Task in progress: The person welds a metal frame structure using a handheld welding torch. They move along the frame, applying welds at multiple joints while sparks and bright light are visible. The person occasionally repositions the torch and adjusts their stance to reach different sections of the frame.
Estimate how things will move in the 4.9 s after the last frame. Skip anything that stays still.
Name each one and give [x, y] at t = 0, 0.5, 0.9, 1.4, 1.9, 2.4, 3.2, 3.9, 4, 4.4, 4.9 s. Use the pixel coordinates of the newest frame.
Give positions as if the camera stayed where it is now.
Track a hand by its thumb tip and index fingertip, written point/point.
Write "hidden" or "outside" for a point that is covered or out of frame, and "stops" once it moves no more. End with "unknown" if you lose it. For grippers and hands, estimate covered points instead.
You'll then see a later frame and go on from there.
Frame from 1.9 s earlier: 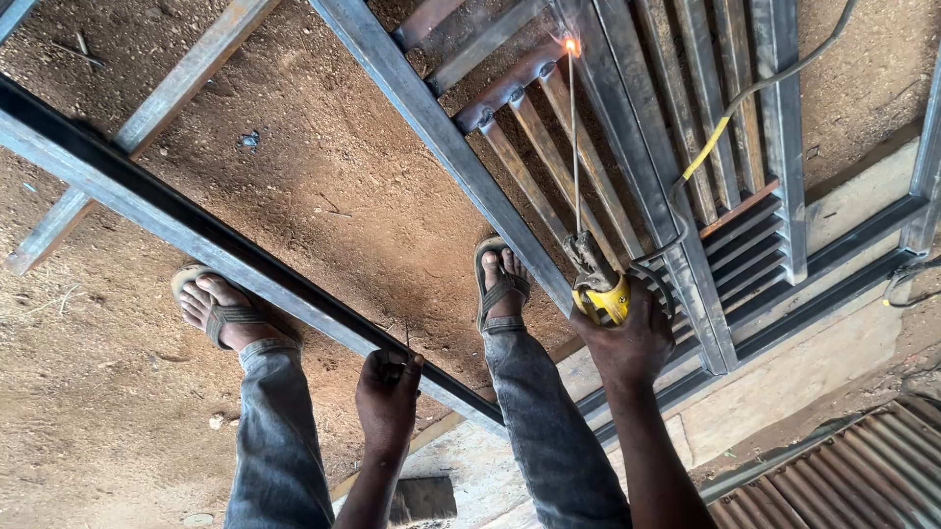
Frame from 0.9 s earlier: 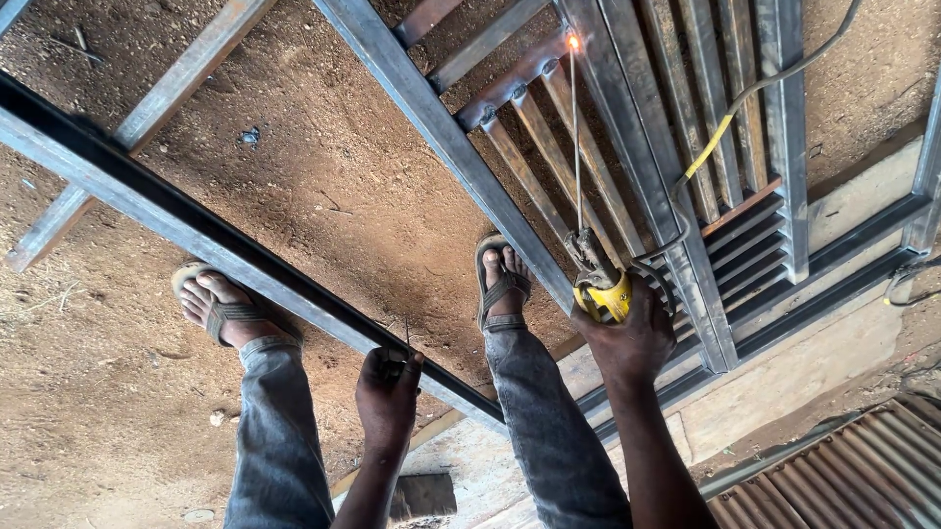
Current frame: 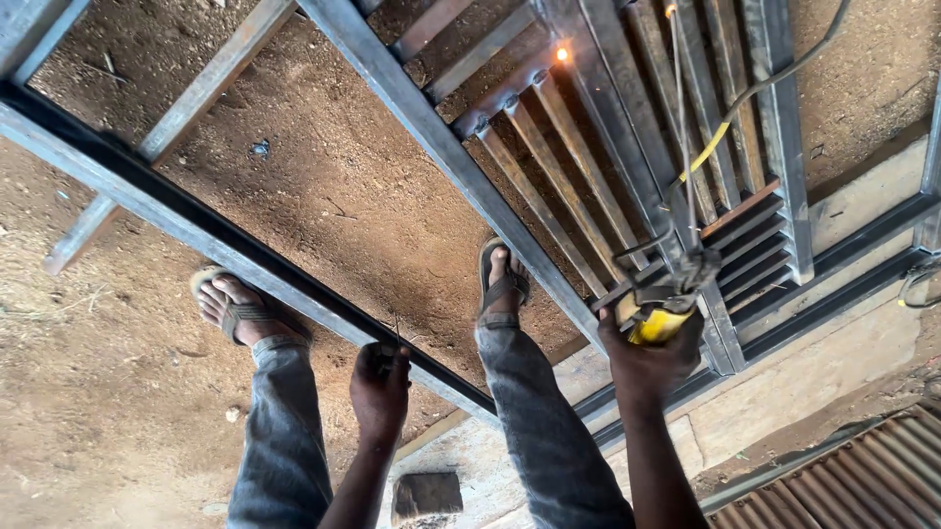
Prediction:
yellow welding torch with electrode: [672, 306] [861, 339] outside outside outside outside outside outside outside outside outside
short thin welding rod stub: [397, 332] [523, 313] [778, 274] [528, 198] [387, 155] [296, 127] [277, 192] [273, 189] stops
left hand: [407, 355]/[399, 359] [485, 422]/[472, 411] [777, 329]/[763, 295] [470, 167]/[468, 132] [399, 170]/[395, 139] [302, 162]/[297, 148] [429, 176]/[416, 162] [425, 173]/[408, 162] stops
right hand: [605, 315]/[668, 298] [785, 378]/[842, 329] [862, 289]/outside outside outside outside outside outside outside outside outside

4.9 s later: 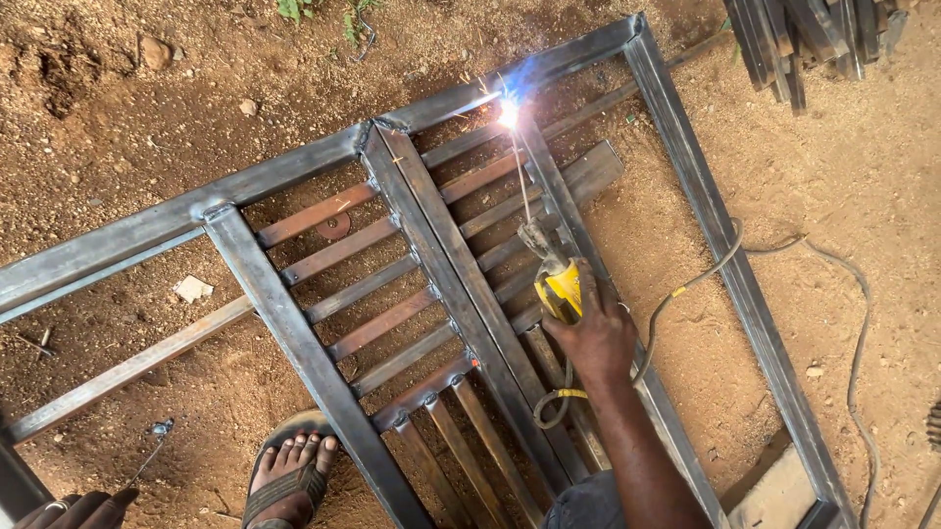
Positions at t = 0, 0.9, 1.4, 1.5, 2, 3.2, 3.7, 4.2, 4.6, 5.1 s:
yellow welding torch with electrode: [559, 276] [562, 277] [565, 274] [566, 273] [565, 275] [569, 272] [566, 273] [578, 274] [568, 273] [598, 290]
right hand: [536, 321]/[585, 263] [573, 315]/[555, 305] [539, 307]/[591, 264] [541, 307]/[595, 266] [542, 318]/[590, 269] [545, 301]/[587, 270] [546, 302]/[588, 272] [554, 297]/[601, 270] [543, 308]/[593, 271] [568, 316]/[624, 283]

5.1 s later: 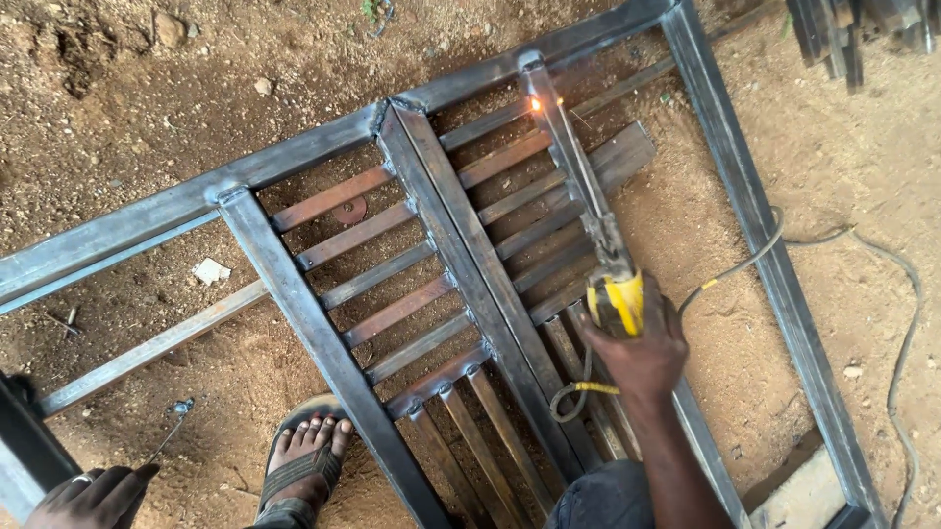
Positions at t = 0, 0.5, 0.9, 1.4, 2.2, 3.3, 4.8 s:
yellow welding torch with electrode: [619, 284] [600, 285] [588, 266] [589, 263] [619, 268] [589, 263] [598, 283]
right hand: [586, 310]/[648, 276] [573, 308]/[626, 282] [560, 299]/[621, 261] [565, 293]/[605, 271] [583, 286]/[606, 259] [558, 298]/[617, 253] [571, 314]/[622, 272]

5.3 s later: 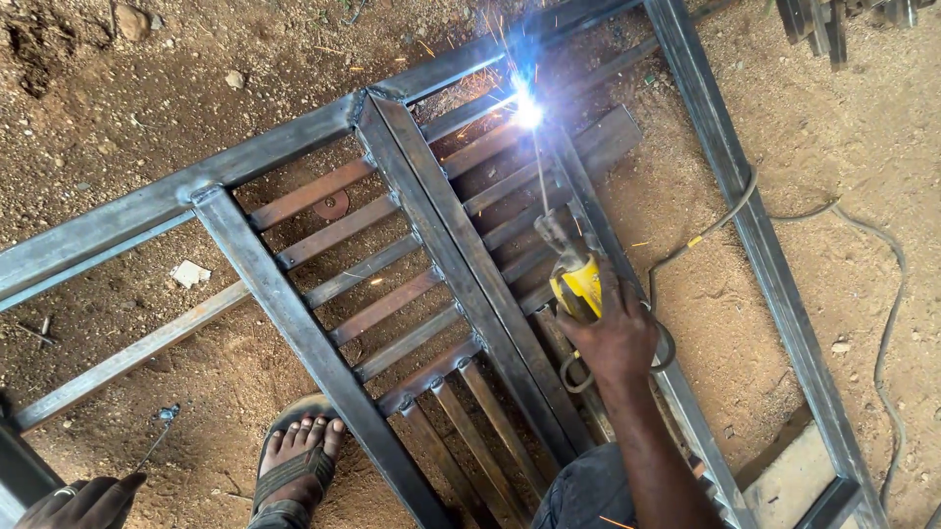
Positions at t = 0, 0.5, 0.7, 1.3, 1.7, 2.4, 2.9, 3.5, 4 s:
right hand: [557, 310]/[605, 256] [560, 317]/[598, 273] [558, 315]/[600, 273] [563, 304]/[611, 263] [564, 297]/[594, 276] [571, 312]/[594, 306] [565, 308]/[597, 303] [557, 306]/[604, 266] [563, 311]/[599, 293]

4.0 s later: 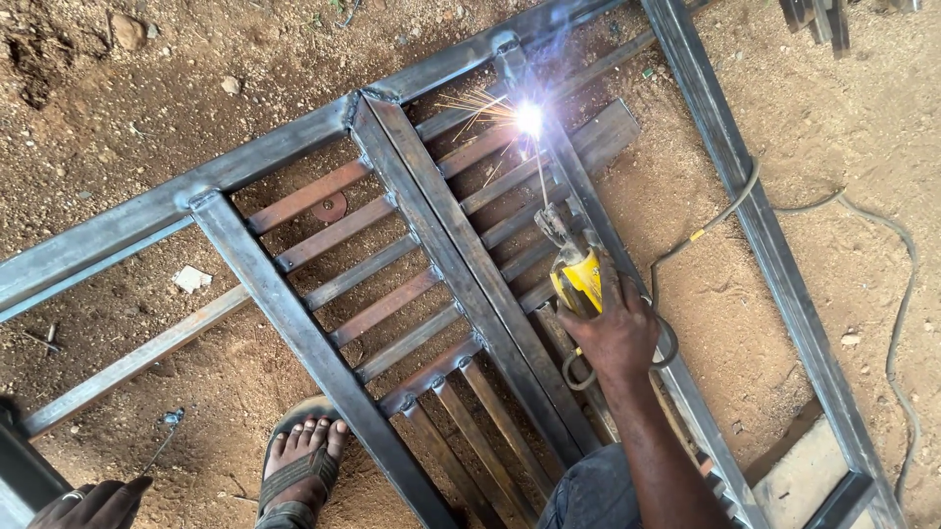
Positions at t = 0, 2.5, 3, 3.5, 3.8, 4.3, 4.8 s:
right hand: [563, 308]/[599, 290] [559, 315]/[608, 259] [556, 311]/[611, 255] [554, 310]/[603, 258] [555, 310]/[608, 249] stops

